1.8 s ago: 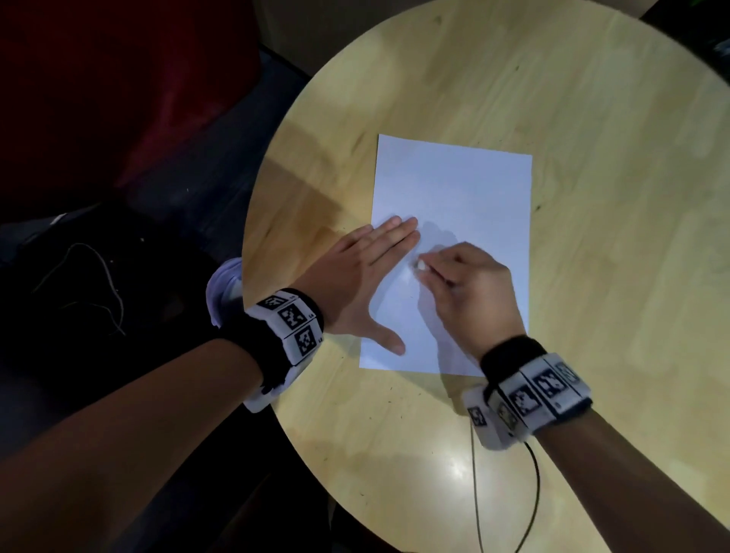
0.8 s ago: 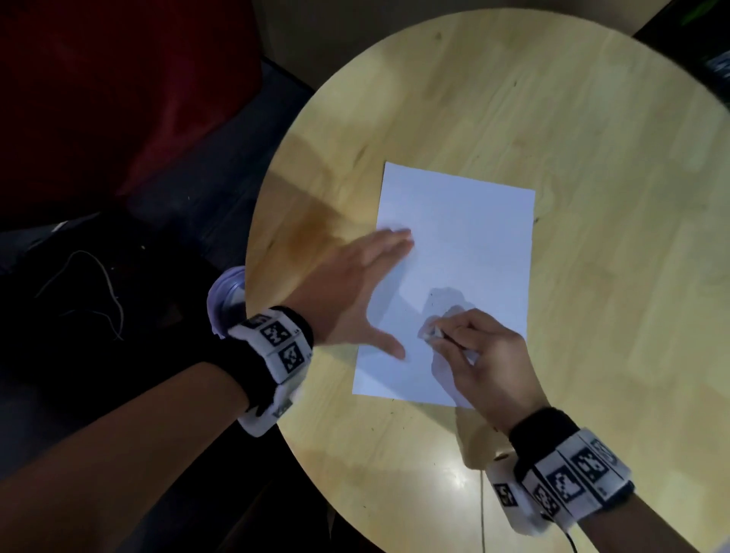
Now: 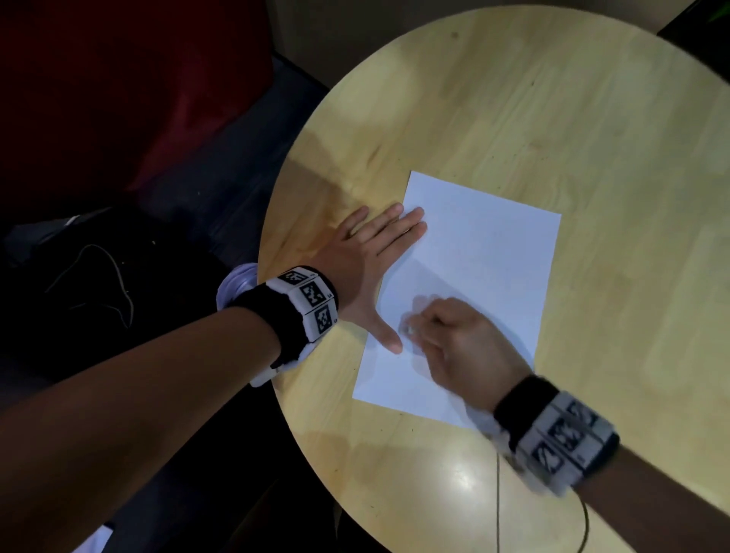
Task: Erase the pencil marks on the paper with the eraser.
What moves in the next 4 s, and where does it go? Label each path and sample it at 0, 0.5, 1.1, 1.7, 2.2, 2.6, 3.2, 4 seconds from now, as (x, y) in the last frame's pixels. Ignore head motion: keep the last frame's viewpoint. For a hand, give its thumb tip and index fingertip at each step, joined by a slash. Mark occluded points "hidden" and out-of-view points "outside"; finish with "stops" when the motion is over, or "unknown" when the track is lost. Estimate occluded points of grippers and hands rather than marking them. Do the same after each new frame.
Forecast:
small white eraser: (409, 328) (417, 280) (416, 278) (412, 307) (425, 242) (416, 257) (415, 313) (425, 281)
right hand: (426, 342)/(412, 335) (437, 301)/(426, 297) (431, 292)/(423, 292) (431, 322)/(417, 322) (441, 258)/(434, 258) (430, 271)/(424, 271) (430, 317)/(427, 326) (438, 294)/(433, 298)

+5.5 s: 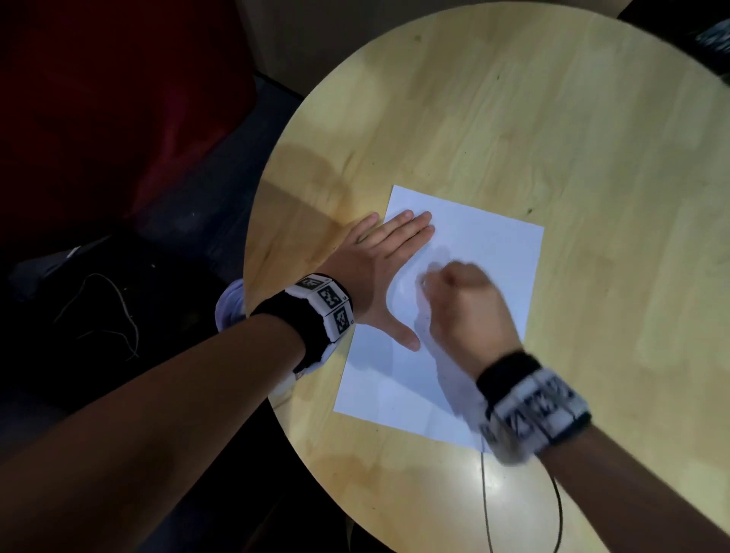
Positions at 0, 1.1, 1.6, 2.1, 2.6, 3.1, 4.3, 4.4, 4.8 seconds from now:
small white eraser: (423, 282) (426, 263) (414, 321) (423, 288) (433, 241) (420, 269) (433, 240) (429, 264) (431, 246)
right hand: (437, 296)/(434, 301) (439, 275)/(437, 281) (431, 336)/(421, 338) (439, 307)/(432, 308) (452, 256)/(441, 254) (437, 302)/(430, 288) (458, 263)/(446, 258) (448, 287)/(440, 280) (450, 269)/(444, 266)

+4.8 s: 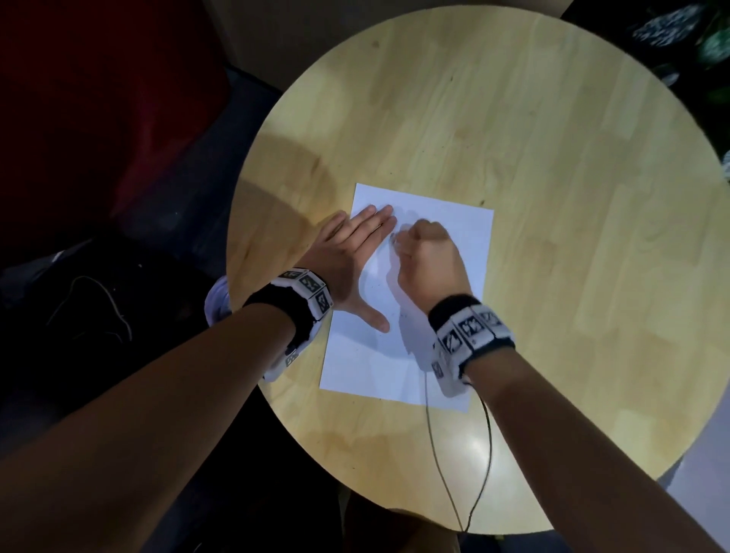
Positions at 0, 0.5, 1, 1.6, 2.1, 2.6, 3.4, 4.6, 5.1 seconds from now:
white sheet of paper: (411, 296) (411, 296) (411, 296) (412, 301) (417, 310) (421, 281) stops
small white eraser: (395, 239) (391, 273) (393, 307) (404, 315) (421, 308) (389, 276) (355, 283) (363, 263) (372, 317)
left hand: (388, 327)/(388, 216) (390, 326)/(387, 216) (390, 325)/(387, 215) (398, 333)/(377, 225) (359, 390)/(341, 341) (360, 330)/(349, 231) (364, 329)/(343, 224) stops
right hand: (413, 259)/(407, 257) (406, 286)/(402, 288) (411, 330)/(399, 322) (417, 326)/(406, 323) (431, 314)/(418, 309) (395, 284)/(388, 280) (372, 295)/(368, 296) (383, 279)/(375, 278) (393, 337)/(382, 331)

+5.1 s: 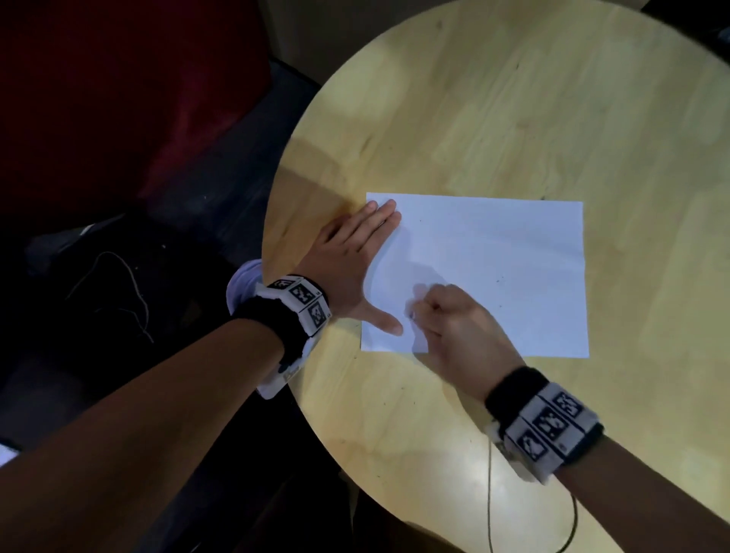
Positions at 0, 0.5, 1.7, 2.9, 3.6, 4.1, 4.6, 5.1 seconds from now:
small white eraser: (413, 311) (415, 305) (429, 304) (428, 316) (434, 237) (412, 303) (415, 281) (432, 249)
left hand: (402, 328)/(390, 212) (403, 329)/(390, 213) (426, 329)/(428, 211) (425, 331)/(428, 212) (425, 331)/(430, 213) (424, 333)/(426, 214) (427, 332)/(428, 212) (419, 323)/(415, 213)
right hand: (435, 336)/(424, 328) (435, 326)/(422, 314) (446, 322)/(436, 321) (440, 333)/(433, 327) (449, 252)/(447, 255) (429, 325)/(423, 320) (429, 304)/(423, 300) (442, 259)/(435, 258)

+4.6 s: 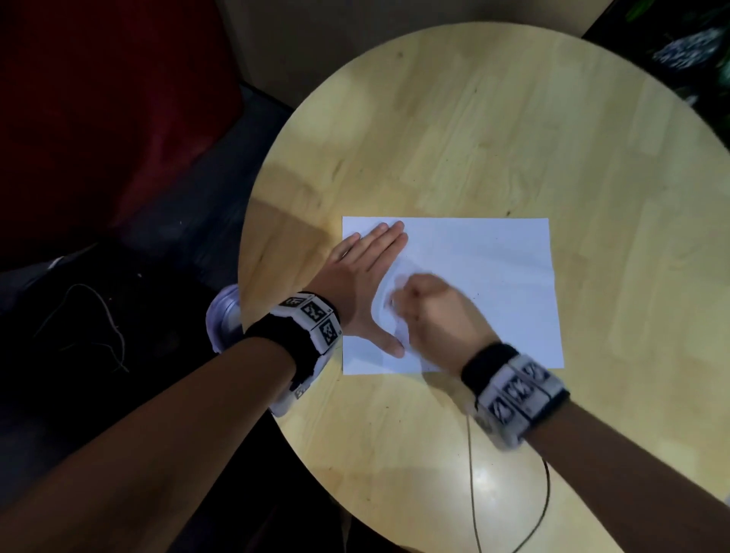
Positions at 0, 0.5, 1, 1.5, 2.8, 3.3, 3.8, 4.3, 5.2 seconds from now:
white sheet of paper: (449, 293) (449, 293) (449, 293) (449, 293) (449, 293) (441, 304) (434, 301) stops
small white eraser: (392, 300) (407, 267) (406, 244) (403, 257) (412, 279) (424, 311) (403, 300) (405, 331) (406, 326)
left hand: (407, 349)/(401, 231) (398, 341)/(388, 233) (400, 341)/(390, 231) (398, 340)/(389, 230) (399, 346)/(389, 229) (407, 332)/(396, 241) (415, 339)/(396, 234) (415, 344)/(397, 234) (415, 350)/(396, 236)
right hand: (408, 322)/(401, 318) (417, 277)/(410, 276) (420, 256)/(415, 254) (423, 278)/(413, 274) (434, 302)/(424, 296) (436, 320)/(425, 319) (424, 321)/(413, 317) (423, 354)/(415, 347) (425, 350)/(415, 346)

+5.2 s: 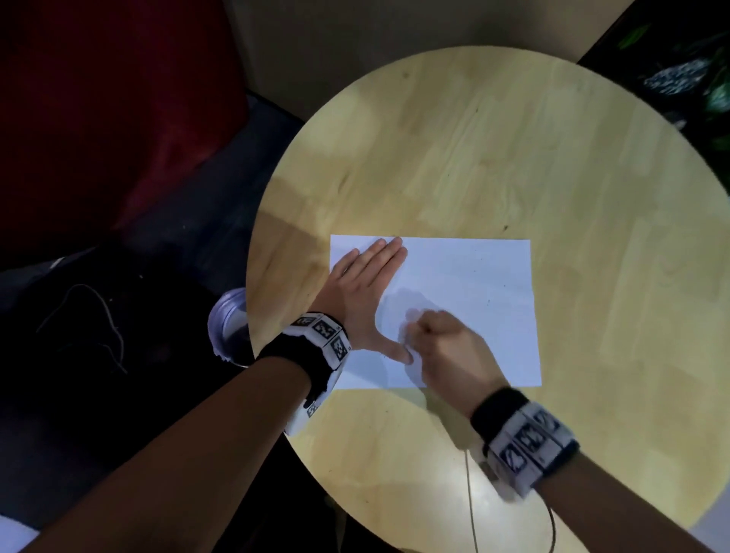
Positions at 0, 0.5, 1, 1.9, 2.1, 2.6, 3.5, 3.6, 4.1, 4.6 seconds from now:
white sheet of paper: (433, 310) (433, 310) (433, 310) (433, 309) (433, 319) (418, 307) stops
small white eraser: (406, 334) (405, 280) (406, 265) (454, 328) (463, 299) (430, 274) (380, 361) (383, 319) (392, 285) (392, 313)
left hand: (415, 357)/(398, 247) (414, 354)/(401, 244) (414, 355)/(400, 246) (417, 357)/(390, 258) (388, 373)/(358, 314) (379, 349)/(379, 246) (374, 362)/(376, 244) stops
right hand: (424, 358)/(414, 353) (428, 298)/(415, 293) (430, 288)/(417, 278) (470, 341)/(458, 335) (476, 310)/(464, 309) (436, 281)/(430, 279) (403, 378)/(386, 371) (399, 333)/(388, 331) (404, 290)/(399, 294) (410, 326)/(398, 322)

